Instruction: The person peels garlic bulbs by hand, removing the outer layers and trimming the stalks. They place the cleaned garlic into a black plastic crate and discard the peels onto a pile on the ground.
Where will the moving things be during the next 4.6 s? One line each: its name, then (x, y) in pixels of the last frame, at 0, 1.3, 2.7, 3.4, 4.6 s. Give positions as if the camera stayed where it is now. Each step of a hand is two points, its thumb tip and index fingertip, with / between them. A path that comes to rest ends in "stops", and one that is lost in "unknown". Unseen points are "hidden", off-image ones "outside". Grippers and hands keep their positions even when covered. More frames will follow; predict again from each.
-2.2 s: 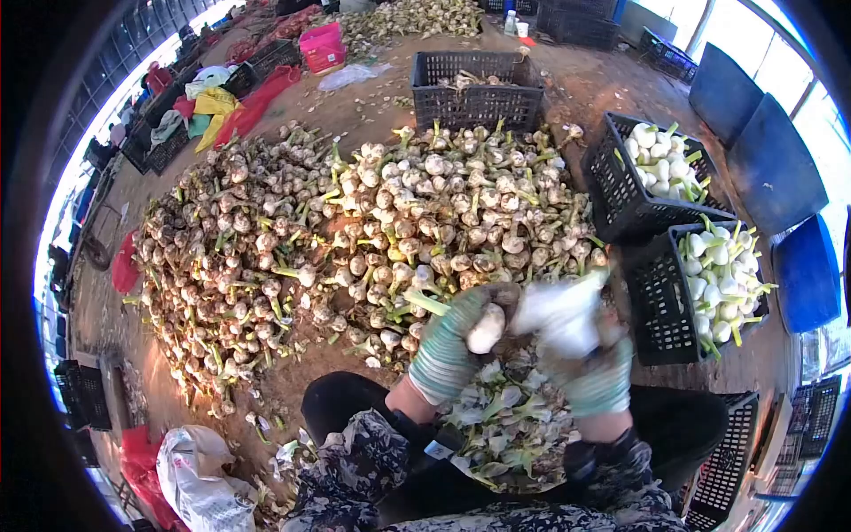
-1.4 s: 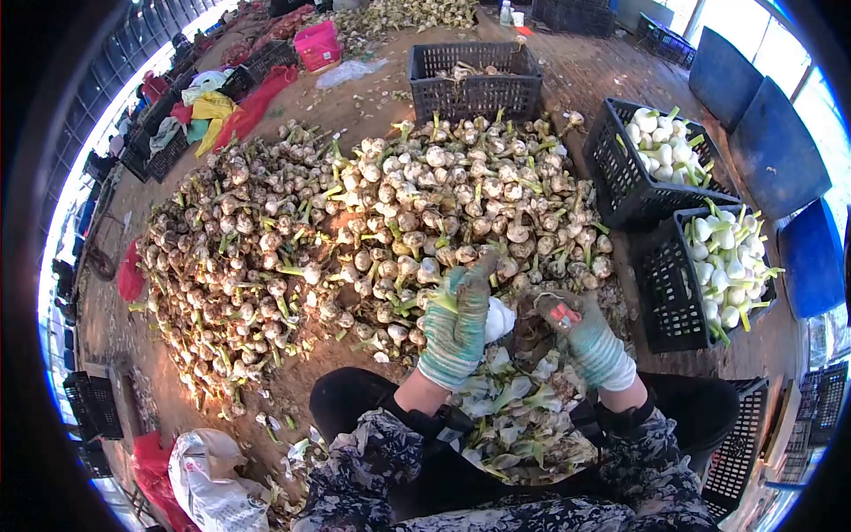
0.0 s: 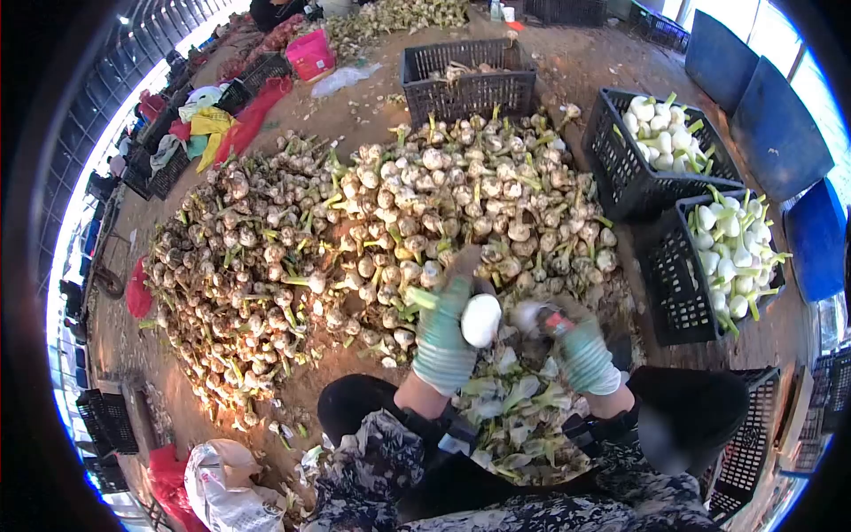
small red-handled knife: (552, 321) (563, 257) (545, 312) (593, 301) (572, 326)
garlic bulb with green stalk: hidden hidden (511, 296) (512, 311) (526, 329)
left hand: (465, 272)/(481, 257) (464, 273)/(462, 265) (495, 290)/(485, 271) (516, 326)/(511, 287) (539, 350)/(533, 299)
right hand: (546, 313)/(542, 299) (561, 246)/(554, 239) (549, 289)/(539, 280) (587, 288)/(582, 267) (556, 320)/(549, 308)

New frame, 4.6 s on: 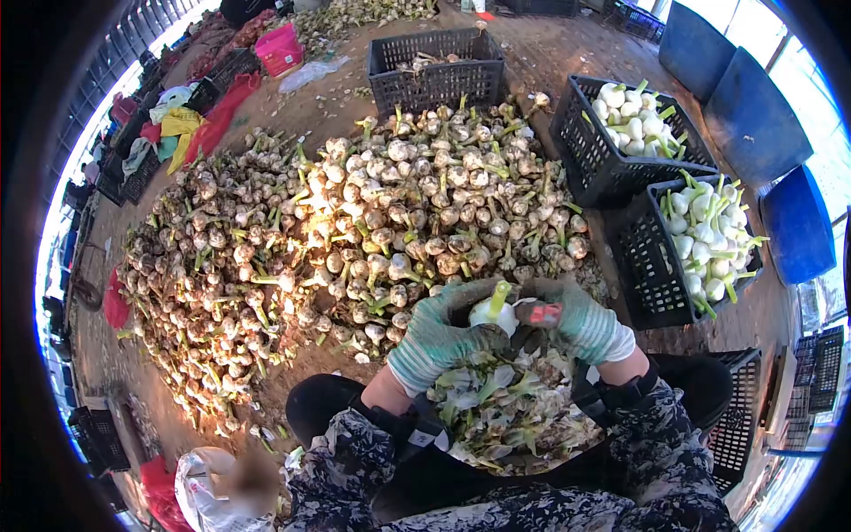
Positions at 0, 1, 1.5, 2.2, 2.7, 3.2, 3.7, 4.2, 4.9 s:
small red-handled knife: (541, 314) (570, 319) (525, 338) (521, 344) (521, 336) (511, 325) (512, 339) (517, 314) (522, 279)
garlic bulb with green stalk: (493, 318) (499, 325) (457, 320) (451, 314) (441, 319) (457, 328) (453, 308) (663, 225) hidden
left hand: (507, 340)/(499, 287) (480, 340)/(503, 295) (446, 288)/(449, 261) (418, 264)/(412, 242) (406, 265)/(420, 250) (425, 276)/(438, 251) (442, 277)/(452, 249) (415, 258)/(417, 245) (444, 273)/(456, 270)
right hand: (523, 308)/(517, 296) (552, 314)/(529, 303) (525, 335)/(515, 323) (505, 337)/(507, 304) (502, 339)/(507, 310) (489, 325)/(487, 317) (508, 330)/(495, 307) (654, 243)/(642, 223) (509, 265)/(500, 259)

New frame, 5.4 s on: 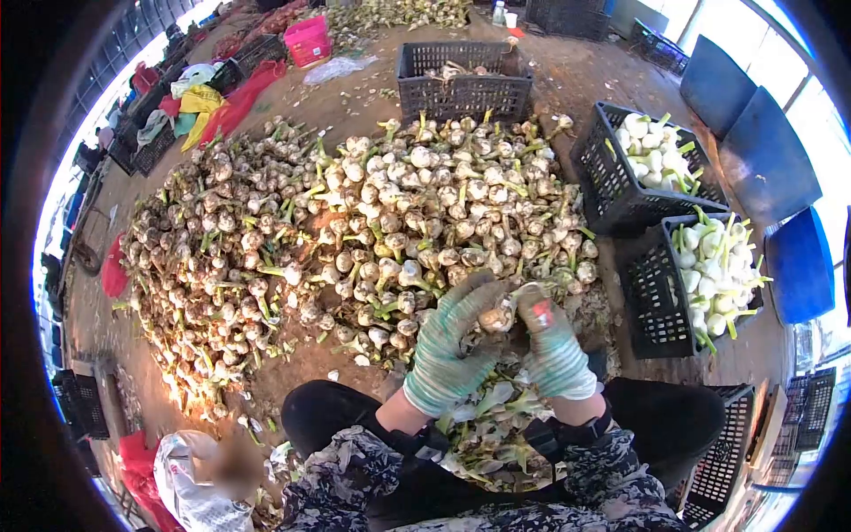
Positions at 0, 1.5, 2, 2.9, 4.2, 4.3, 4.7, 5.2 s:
small red-handled knife: (541, 313) (537, 333) (542, 353) (555, 325) (521, 349) (515, 348) (515, 348) (522, 367)
garlic bulb with green stalk: (497, 315) (499, 327) (501, 315) (507, 336) (487, 321) (466, 321) (477, 330) (483, 336)
left hand: (503, 336)/(497, 286) (485, 309)/(513, 310) (518, 343)/(504, 288) (518, 364)/(510, 298) (490, 300)/(492, 271) (448, 277)/(475, 266) (476, 318)/(488, 272) (494, 331)/(495, 282)
right hand: (508, 319)/(518, 294) (530, 325)/(531, 296) (535, 339)/(536, 308) (532, 324)/(533, 283) (504, 350)/(514, 304) (505, 349)/(510, 310) (492, 344)/(490, 322) (501, 353)/(502, 332)

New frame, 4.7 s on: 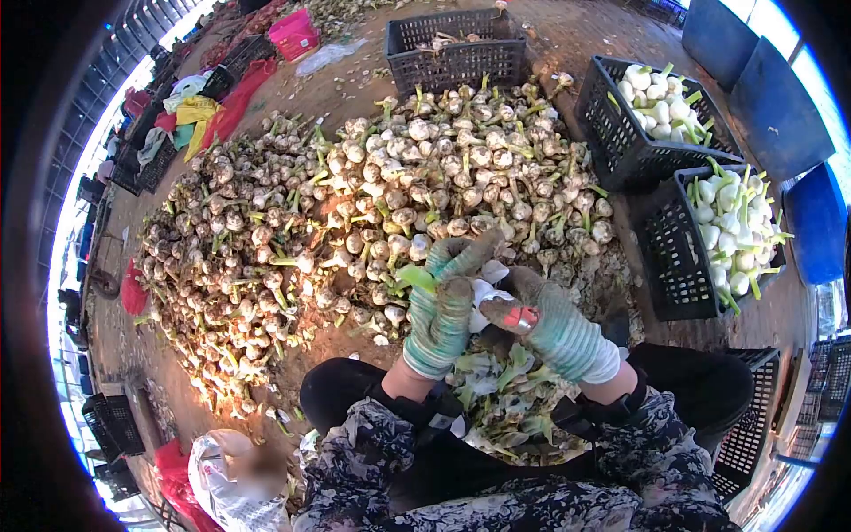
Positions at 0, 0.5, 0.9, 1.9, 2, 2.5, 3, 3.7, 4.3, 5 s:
small red-handled knife: (519, 317) (529, 337) (537, 325) (540, 302) (545, 320) (631, 265) (603, 274) (546, 291) (530, 293) (545, 303)
garlic bulb with green stalk: (475, 301) (481, 306) (484, 306) (478, 298) (463, 295) (610, 252) hidden hidden hidden hidden
garlic bulb with green stalk: hidden hidden hidden hidden hidden hidden hidden (492, 255) (486, 289) (484, 281)
left hand: (464, 287)/(484, 237) (485, 301)/(490, 247) (491, 296)/(492, 252) (468, 268)/(473, 233) (448, 275)/(466, 236) (468, 265)/(479, 246) (431, 251)/(437, 243) (465, 271)/(467, 249) (508, 310)/(454, 233) (517, 317)/(460, 223)
right hand: (492, 314)/(491, 291) (505, 323)/(505, 300) (507, 324)/(510, 303) (532, 305)/(542, 300) (537, 323)/(553, 321) (622, 261)/(617, 248) (521, 290)/(534, 276) (516, 286)/(527, 232) (506, 286)/(512, 260) (524, 296)/(521, 263)

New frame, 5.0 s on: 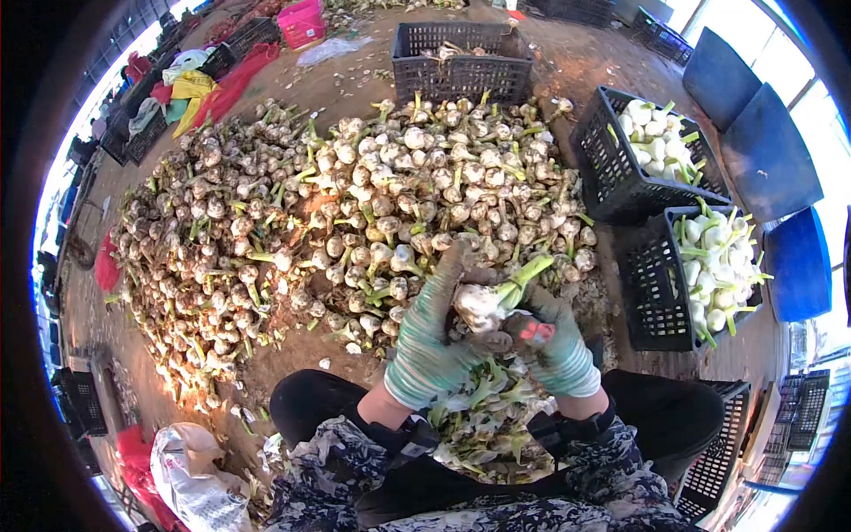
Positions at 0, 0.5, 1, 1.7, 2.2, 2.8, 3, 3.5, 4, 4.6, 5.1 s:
small red-handled knife: (535, 331) (541, 320) (551, 321) (601, 355) (556, 345) (550, 347) (550, 346) (556, 336) (512, 353) (635, 301) (535, 270)
garlic bulb with green stalk: (479, 306) (491, 308) (502, 287) (505, 345) (508, 335) (503, 342) (496, 321) (464, 335) (462, 330) (622, 288) hidden
left hand: (514, 347)/(464, 247) (515, 333)/(487, 261) (487, 285)/(491, 271) (498, 368)/(521, 312) (519, 384)/(519, 295) (516, 377)/(511, 295) (511, 338)/(489, 280) (454, 285)/(459, 264) (419, 258)/(448, 247) (494, 279)/(490, 256) (422, 261)/(426, 253)
right hand: (515, 323)/(513, 290) (526, 313)/(527, 287) (533, 315)/(537, 291) (577, 339)/(532, 330) (564, 320)/(579, 291) (530, 349)/(529, 311) (532, 346)/(530, 312) (523, 341)/(530, 293) (520, 341)/(515, 324) (629, 297)/(632, 275) (540, 267)/(549, 244)

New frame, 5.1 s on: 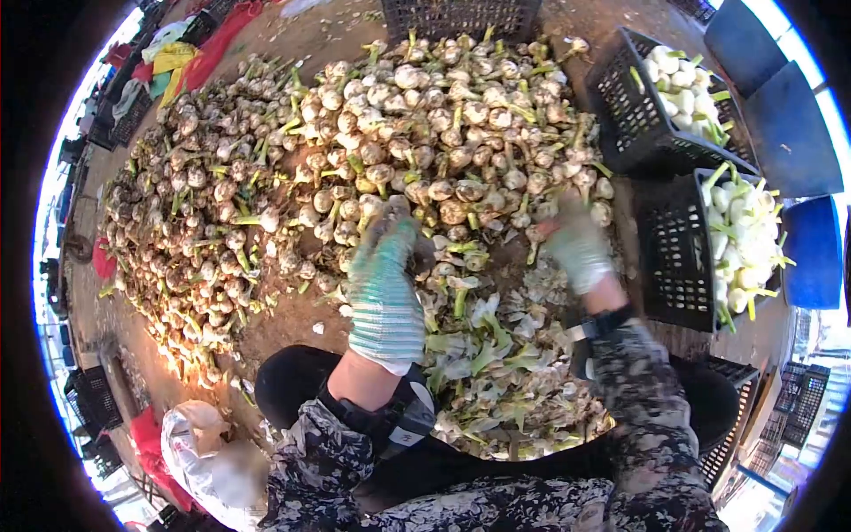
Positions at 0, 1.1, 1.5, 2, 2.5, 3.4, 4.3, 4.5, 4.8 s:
small red-handled knife: (547, 227) (549, 303) (547, 310) (535, 315) (587, 314) (592, 335) (572, 325) (595, 328) (584, 306)
garlic bulb with green stalk: hidden (499, 287) (487, 285) (488, 282) (515, 283) (518, 330) (521, 327) (527, 328) (534, 343)
left hand: (402, 226)/(409, 215) (513, 327)/(495, 251) (501, 323)/(483, 245) (495, 276)/(481, 238) (489, 285)/(511, 249) (520, 370)/(526, 273) (527, 368)/(538, 286) (527, 369)/(537, 285) (530, 377)/(543, 294)
right hand: (552, 224)/(564, 198) (517, 290)/(525, 251) (523, 305)/(533, 263) (524, 311)/(531, 278) (557, 313)/(560, 280) (556, 331)/(549, 305) (549, 328)/(543, 301) (563, 327)/(551, 308) (570, 312)/(574, 289)

